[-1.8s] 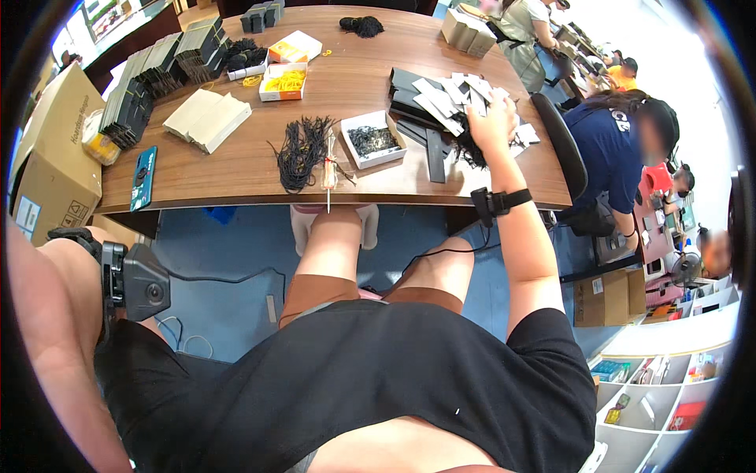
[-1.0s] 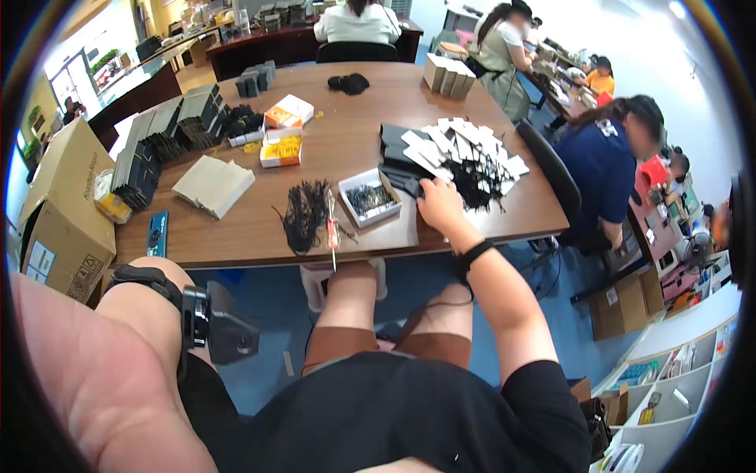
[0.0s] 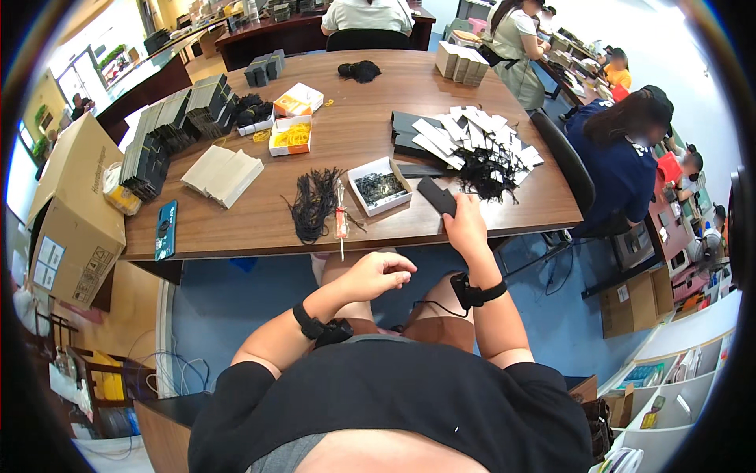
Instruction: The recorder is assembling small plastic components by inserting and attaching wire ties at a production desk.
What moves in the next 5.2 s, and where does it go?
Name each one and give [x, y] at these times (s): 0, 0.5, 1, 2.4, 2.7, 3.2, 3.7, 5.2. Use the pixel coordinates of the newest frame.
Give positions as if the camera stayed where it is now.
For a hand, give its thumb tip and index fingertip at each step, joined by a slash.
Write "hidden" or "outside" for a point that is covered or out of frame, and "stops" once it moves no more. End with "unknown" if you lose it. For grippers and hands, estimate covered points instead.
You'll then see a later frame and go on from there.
stack of black tags: [437, 197] [361, 215] [354, 241] [343, 243] [338, 246] [349, 196] [336, 225] [353, 239]
left hand: [406, 277]/[413, 270] [363, 204]/[382, 198] [382, 222]/[394, 222] [374, 233]/[377, 218] [371, 237]/[374, 223] [371, 251]/[379, 234] [351, 223]/[363, 214] [359, 219]/[373, 211]
right hand: [446, 215]/[456, 197] [398, 240]/[400, 217] [392, 218]/[388, 209] [392, 233]/[383, 230] [389, 232]/[381, 227] [445, 197]/[449, 189] [374, 231]/[373, 220] [379, 234]/[381, 233]

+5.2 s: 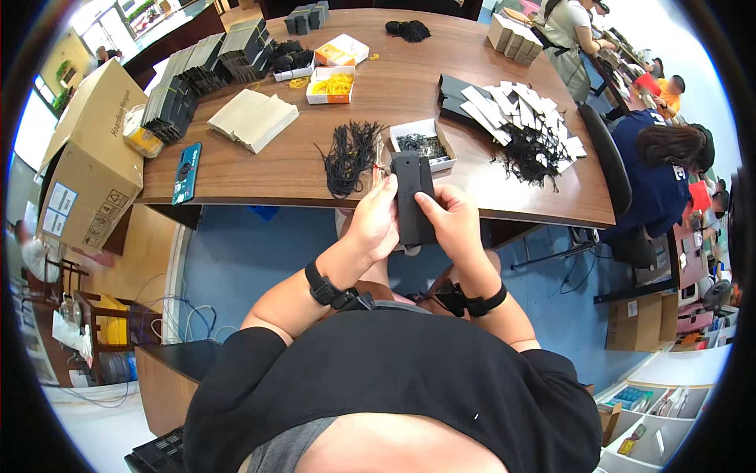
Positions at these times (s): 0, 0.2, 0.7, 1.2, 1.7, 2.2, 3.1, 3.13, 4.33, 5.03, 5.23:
stack of black tags: [412, 199] [409, 199] [409, 208] [468, 171] [507, 163] [376, 251] hidden hidden [376, 228] [381, 216] [377, 211]
left hand: [398, 179]/[413, 173] [405, 184]/[416, 174] [399, 193]/[408, 180] [431, 190]/[428, 157] [407, 212]/[422, 213] [372, 205]/[392, 220] [385, 253]/[409, 250] [385, 253]/[408, 250] [370, 229]/[374, 213] [371, 216]/[366, 198] [371, 215]/[366, 194]
right hand: [417, 198]/[418, 198] [416, 196]/[412, 197] [423, 201]/[418, 188] [465, 175]/[464, 163] [496, 176]/[502, 164] [383, 267]/[368, 247] [364, 274]/[365, 263] [363, 275]/[364, 263] [362, 248]/[360, 249] [439, 173]/[440, 168] [461, 118]/[462, 113]

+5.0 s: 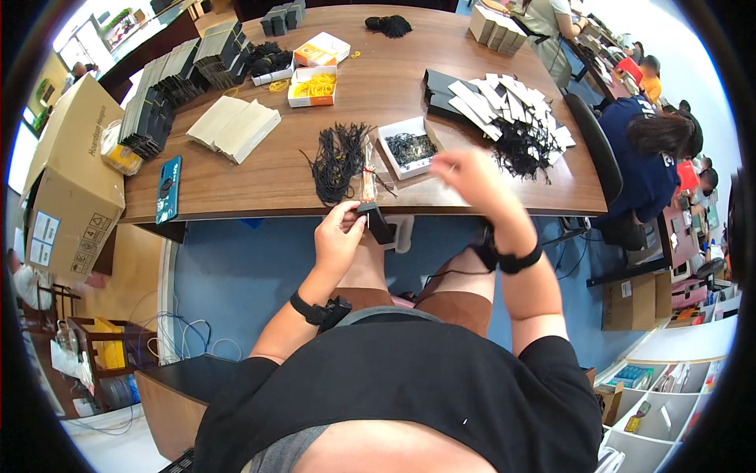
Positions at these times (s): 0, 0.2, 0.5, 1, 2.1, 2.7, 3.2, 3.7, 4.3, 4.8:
stack of black tags: hidden [443, 101] [436, 97] [459, 109] [378, 247] [375, 236] [373, 235] [371, 229] [370, 224] [371, 217]
left hand: [363, 220]/[357, 203] [363, 219]/[356, 198] [354, 224]/[347, 201] [342, 231]/[341, 213] [388, 271]/[393, 254] [391, 251]/[392, 260] [390, 251]/[393, 241] [389, 244]/[391, 240] [385, 239]/[386, 232] [365, 227]/[356, 232]
right hand: [432, 174]/[432, 168] [450, 114]/[451, 109] [446, 110]/[445, 108] [457, 95]/[459, 89] [381, 248]/[375, 239] [374, 238]/[374, 233] [374, 239]/[374, 231] [372, 236]/[375, 228] [376, 230]/[385, 228] [376, 230]/[383, 231]

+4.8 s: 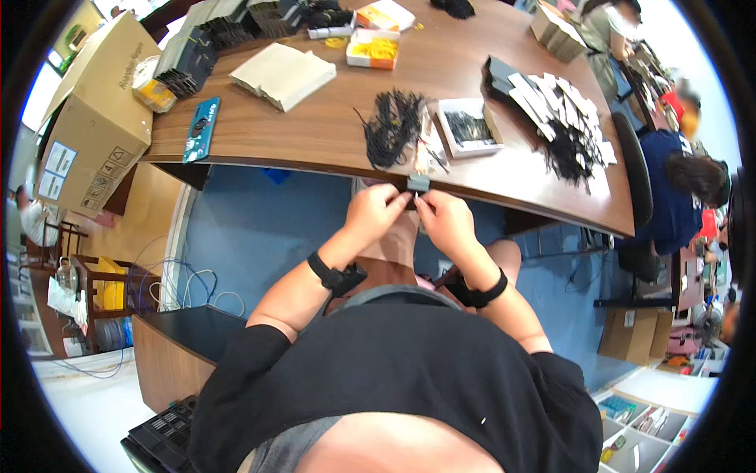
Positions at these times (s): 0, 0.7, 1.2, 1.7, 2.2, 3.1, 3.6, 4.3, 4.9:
beige paper tag: hidden hidden hidden hidden hidden hidden [304, 81] [300, 79] [420, 213]
left hand: [407, 199]/[396, 203] [264, 58]/[241, 46] [302, 59]/[269, 43] [297, 58]/[272, 46] [301, 59]/[274, 45] [303, 69]/[291, 49] [313, 102]/[310, 96] [306, 96]/[300, 89] [384, 224]/[382, 220]
right hand: [419, 204]/[424, 206] [531, 163]/[531, 160] [528, 169]/[526, 165] [526, 169]/[525, 165] [526, 168]/[525, 164] [523, 166]/[523, 162] [523, 166]/[524, 162] [523, 167]/[524, 162] [460, 215]/[461, 204]

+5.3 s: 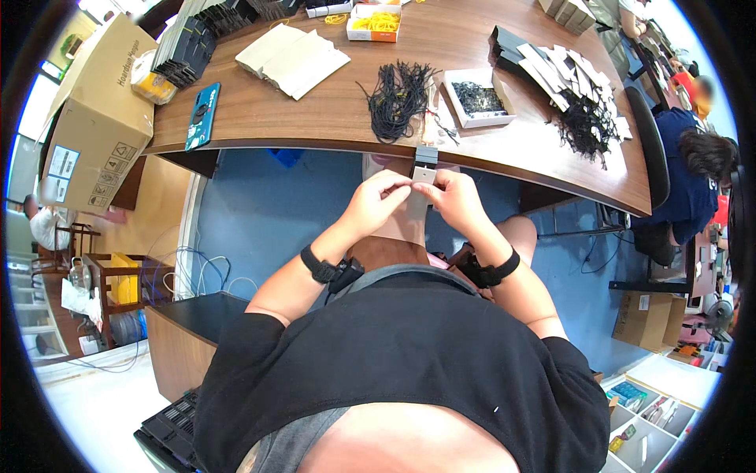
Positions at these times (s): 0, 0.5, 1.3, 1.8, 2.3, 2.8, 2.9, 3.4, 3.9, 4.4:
black string loop: hidden hidden [412, 144] [417, 205] [423, 203] [433, 189] [424, 194] [422, 210] [435, 211] [428, 180]
left hand: [407, 193]/[411, 185] [419, 176]/[414, 176] [407, 168]/[411, 180] [407, 164]/[427, 169] [427, 165]/[447, 165] [433, 185]/[450, 195] [429, 183]/[447, 194] [435, 211]/[445, 225] [429, 229]/[442, 232] [426, 187]/[441, 178]
right hand: [417, 186]/[424, 186] [422, 182]/[431, 186] [409, 131]/[412, 129] [428, 242]/[431, 236] [434, 198]/[441, 181] [469, 157]/[460, 158] [480, 156]/[458, 168] [436, 184]/[399, 188] [454, 169]/[434, 190] [433, 184]/[427, 201]

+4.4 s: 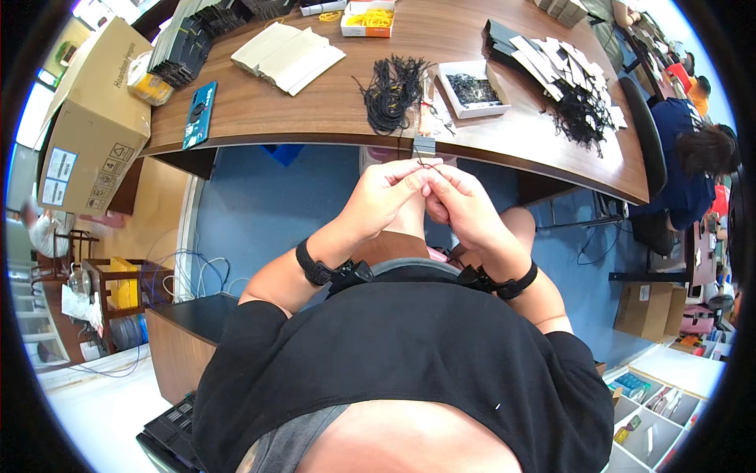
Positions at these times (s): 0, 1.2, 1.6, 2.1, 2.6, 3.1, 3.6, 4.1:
black string loop: [425, 169] [417, 159] [416, 155] stops
small black safety pin: hidden hidden hidden [482, 76] [465, 99] [440, 143] [436, 141] [431, 149]
left hand: [423, 176]/[438, 168] [431, 157]/[437, 161] [428, 153]/[434, 156] [421, 153]/[426, 154] [418, 153]/[423, 150] [416, 159]/[421, 149] stops
right hand: [431, 173]/[425, 191] [468, 104]/[468, 105] [470, 98]/[476, 95] [487, 81]/[483, 75] [471, 106]/[466, 102] [448, 145]/[446, 141] [447, 142]/[442, 136] [437, 150]/[432, 113]

